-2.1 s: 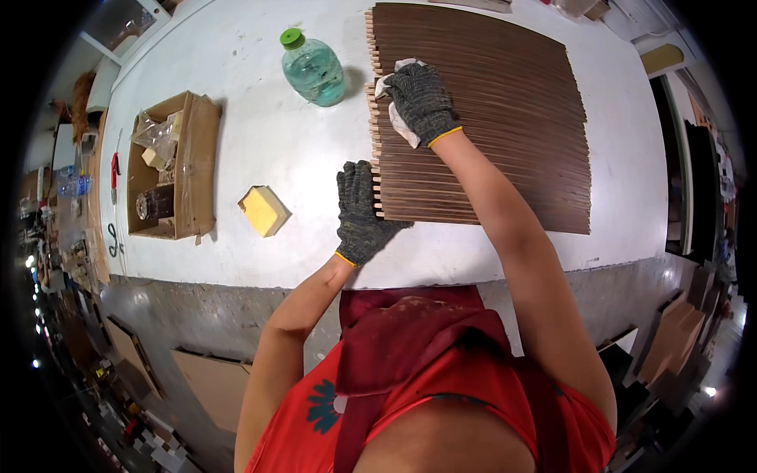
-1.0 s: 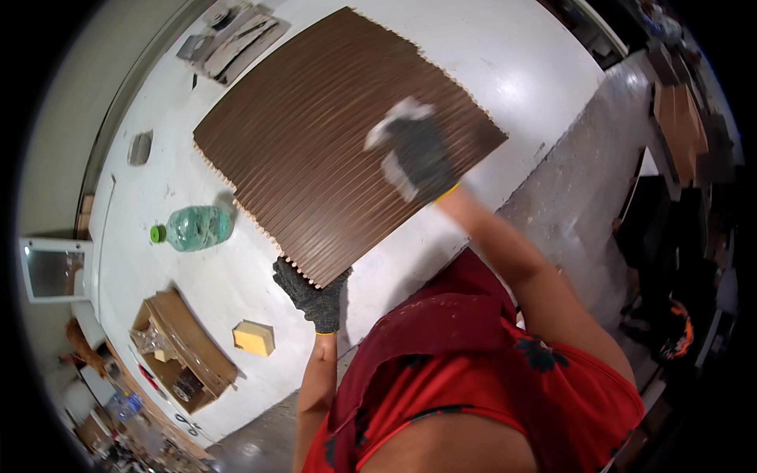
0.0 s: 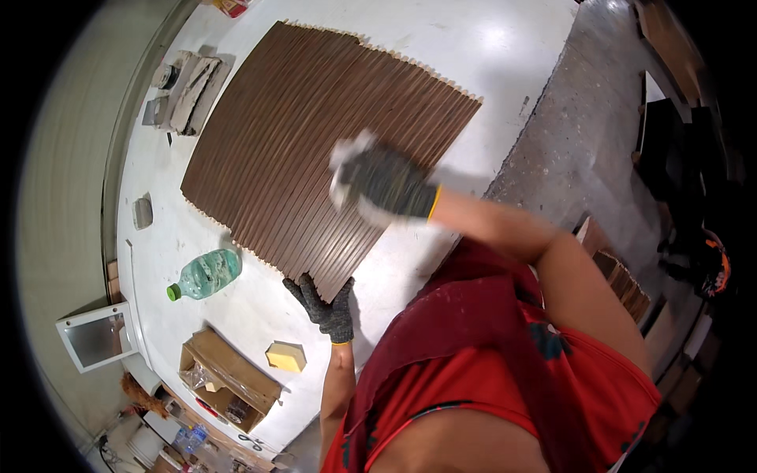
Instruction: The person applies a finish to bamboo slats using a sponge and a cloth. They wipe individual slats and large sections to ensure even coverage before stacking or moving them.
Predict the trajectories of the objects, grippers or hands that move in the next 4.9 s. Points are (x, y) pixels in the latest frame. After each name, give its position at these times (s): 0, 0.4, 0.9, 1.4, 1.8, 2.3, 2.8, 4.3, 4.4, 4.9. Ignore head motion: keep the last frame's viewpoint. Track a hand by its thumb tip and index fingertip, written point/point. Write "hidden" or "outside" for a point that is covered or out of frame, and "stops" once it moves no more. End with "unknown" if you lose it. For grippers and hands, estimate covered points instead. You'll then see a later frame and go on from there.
stained white cloth: (352, 175) (319, 161) (461, 56) (476, 91) (474, 89) (469, 88) (470, 84) (486, 85) (457, 98) (369, 71)
bunch of brown bamboo slats: (319, 148) (319, 148) (319, 148) (325, 165) (324, 160) (325, 164) (327, 164) (319, 152) stops
left hand: (349, 280)/(304, 274) (348, 280)/(302, 275) (347, 280)/(300, 276) (322, 296)/(294, 301) (323, 295)/(296, 300) (334, 299)/(303, 308) (324, 300)/(289, 304) (349, 277)/(294, 270) stops
right hand: (360, 200)/(350, 201) (322, 178)/(324, 172) (456, 41)/(450, 33) (480, 78)/(474, 69) (475, 73)/(469, 66) (472, 73)/(466, 68) (469, 68)/(461, 69) (480, 73)/(475, 60) (462, 84)/(457, 69) (371, 67)/(368, 65)

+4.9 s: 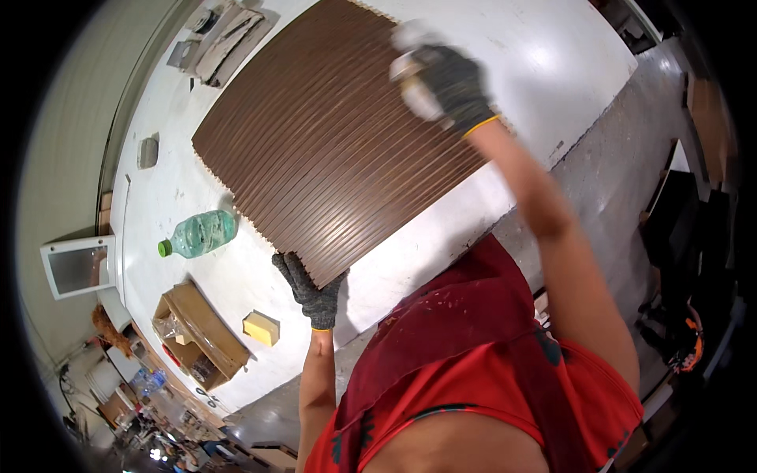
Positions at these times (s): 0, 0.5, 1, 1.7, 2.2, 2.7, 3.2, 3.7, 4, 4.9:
stained white cloth: (414, 71) (249, 226) (458, 15) (507, 41) stops
bunch of brown bamboo slats: (341, 136) (341, 136) (341, 136) (340, 139) (353, 148) (356, 150) (359, 149) (358, 148) (357, 146) (332, 144)
left hand: (344, 268)/(290, 253) (343, 273)/(283, 263) (351, 268)/(288, 260) (341, 269)/(304, 271) (327, 277)/(298, 275) (338, 280)/(302, 277) (339, 281)/(302, 277) (330, 282)/(305, 275) (335, 272)/(302, 272) (356, 307)/(346, 300)
right hand: (417, 67)/(413, 64) (285, 253)/(271, 246) (453, 23)/(454, 20) (515, 115)/(506, 96) (517, 131)/(512, 116) (512, 123)/(510, 117) (519, 121)/(514, 116) (522, 121)/(515, 113) (524, 124)/(517, 115) (439, 139)/(425, 110)

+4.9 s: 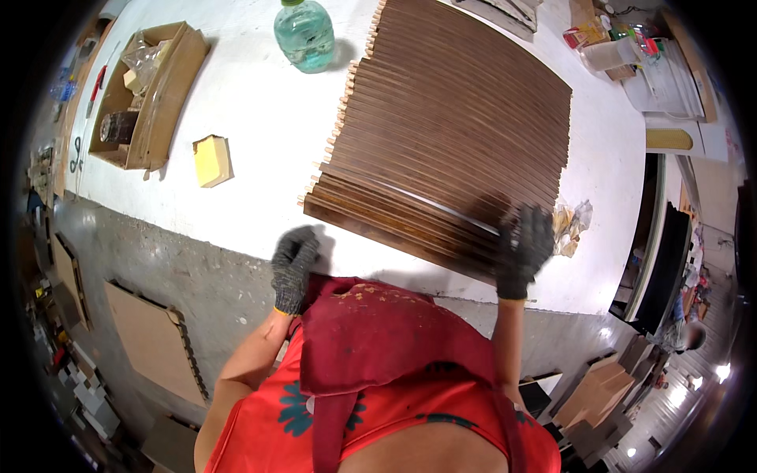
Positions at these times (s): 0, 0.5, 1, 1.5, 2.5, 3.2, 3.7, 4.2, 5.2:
stained white cloth: (570, 227) (570, 227) (570, 227) (570, 227) (570, 227) (565, 225) (559, 227) (570, 221) (366, 71)
bunch of brown bamboo slats: (455, 136) (446, 130) (445, 133) (439, 135) (437, 142) (450, 150) stops
left hand: (313, 244)/(308, 228) (362, 234)/(378, 248) (369, 270)/(378, 253) (368, 236)/(375, 244) (350, 234)/(358, 236) (353, 221)/(364, 230) (329, 178)/(331, 160) (386, 112)/(349, 65) (381, 115)/(343, 65)
right hand: (507, 225)/(527, 206) (391, 150)/(395, 110) (494, 59)/(508, 41) (493, 42)/(498, 37) (512, 57)/(519, 47) (555, 241)/(568, 229) (587, 219)/(591, 211) (576, 222)/(585, 218) (401, 104)/(392, 94)

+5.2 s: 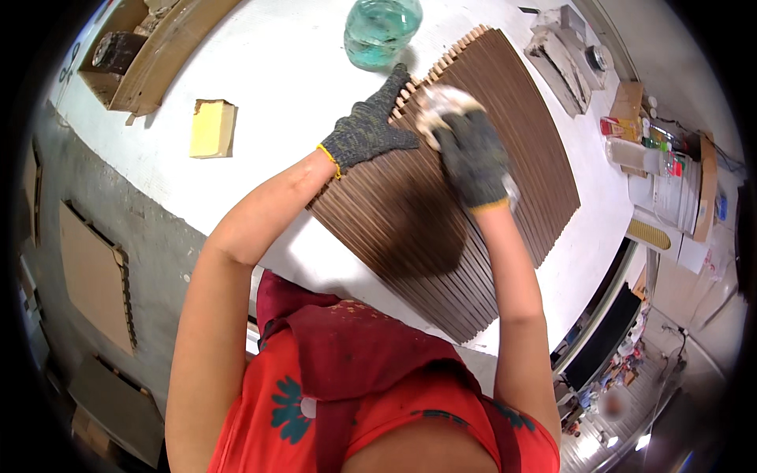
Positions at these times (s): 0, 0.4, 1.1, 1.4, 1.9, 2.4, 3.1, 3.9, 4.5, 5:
stained white cloth: (447, 112) (478, 138) (503, 130) (559, 259) (567, 338) (567, 338) (567, 338) (567, 338) (547, 325) (527, 325)
bunch of brown bamboo slats: (461, 189) (461, 189) (461, 189) (461, 189) (461, 189) (455, 184) (455, 206) (461, 199) stops
left hand: (419, 144)/(400, 71) (421, 139)/(403, 67) (400, 130)/(388, 60) (408, 133)/(397, 68) (356, 209)/(358, 192) (378, 265)/(370, 233) (361, 230)/(364, 204) (397, 136)/(399, 101) (386, 161)/(382, 126) (377, 206)/(382, 158)
right hand: (445, 143)/(440, 128) (469, 167)/(467, 154) (441, 117)/(450, 108) (530, 258)/(533, 253) (554, 260)/(564, 257) (556, 146)/(553, 152) (562, 232)/(559, 235) (549, 253)/(550, 245) (525, 315)/(536, 308) (509, 327)/(511, 320)

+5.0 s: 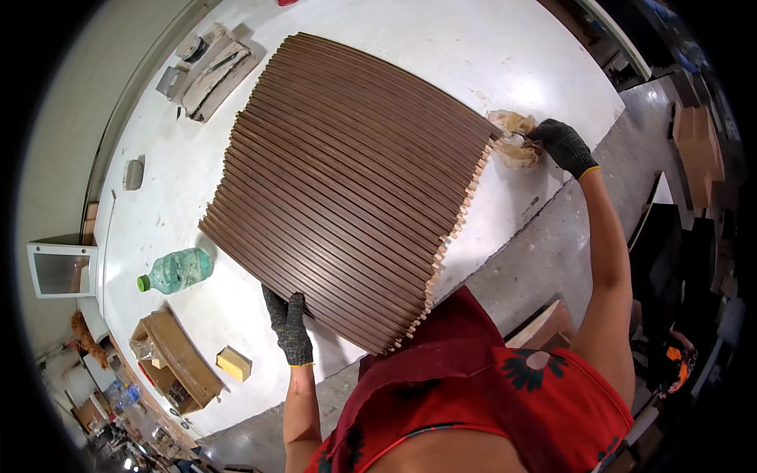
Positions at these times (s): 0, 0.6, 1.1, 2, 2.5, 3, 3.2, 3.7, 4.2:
stained white cloth: (516, 138) (557, 206) (530, 97) (550, 91) stops
bunch of brown bamboo slats: (345, 189) (351, 191) (343, 190) (348, 194) (365, 176) (343, 168) (341, 167) (339, 153) (334, 155)
left hand: (297, 296)/(268, 278) (298, 295)/(270, 276) (296, 299)/(265, 282) (296, 282)/(272, 270) (249, 196)/(247, 187) (260, 101)/(254, 98) (245, 138)/(232, 125) (285, 324)/(275, 305) (313, 290)/(295, 276)
right hand: (543, 141)/(534, 136) (574, 189)/(569, 190) (550, 96)/(546, 81) (463, 102)/(476, 105) (503, 241)/(501, 246) (410, 314)/(401, 301) (415, 306)/(405, 301) (361, 308)/(357, 300) (522, 75)/(503, 65)

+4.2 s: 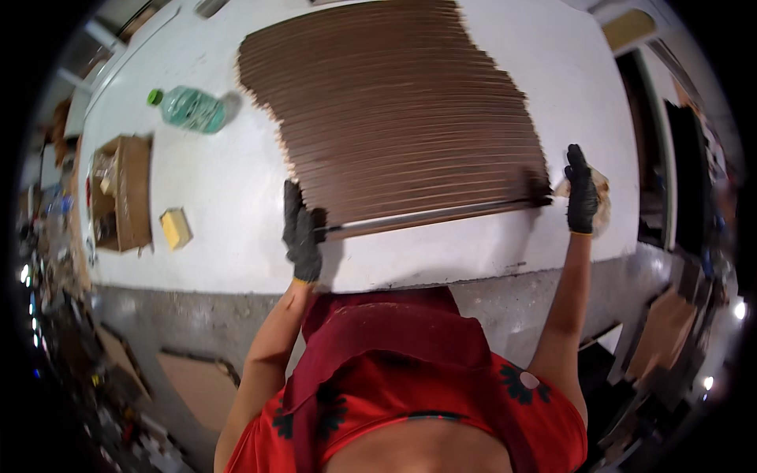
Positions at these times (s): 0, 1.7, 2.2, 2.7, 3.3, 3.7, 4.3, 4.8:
bunch of brown bamboo slats: (396, 112) (371, 114) (377, 109) (375, 113) (376, 115) (371, 111) (370, 113) (370, 119)
left hand: (302, 208)/(292, 186) (239, 102)/(230, 86) (232, 75)/(239, 60) (234, 51)/(240, 46) (249, 53)/(255, 37) (230, 107)/(240, 87) (225, 149)/(249, 124) (248, 160)/(265, 150)
right hand: (583, 168)/(574, 150) (542, 72)/(535, 62) (517, 58)/(499, 47) (510, 23)/(495, 17) (492, 15)/(478, 12) (507, 83)/(498, 70) (552, 131)/(534, 116) (535, 144)/(518, 126)

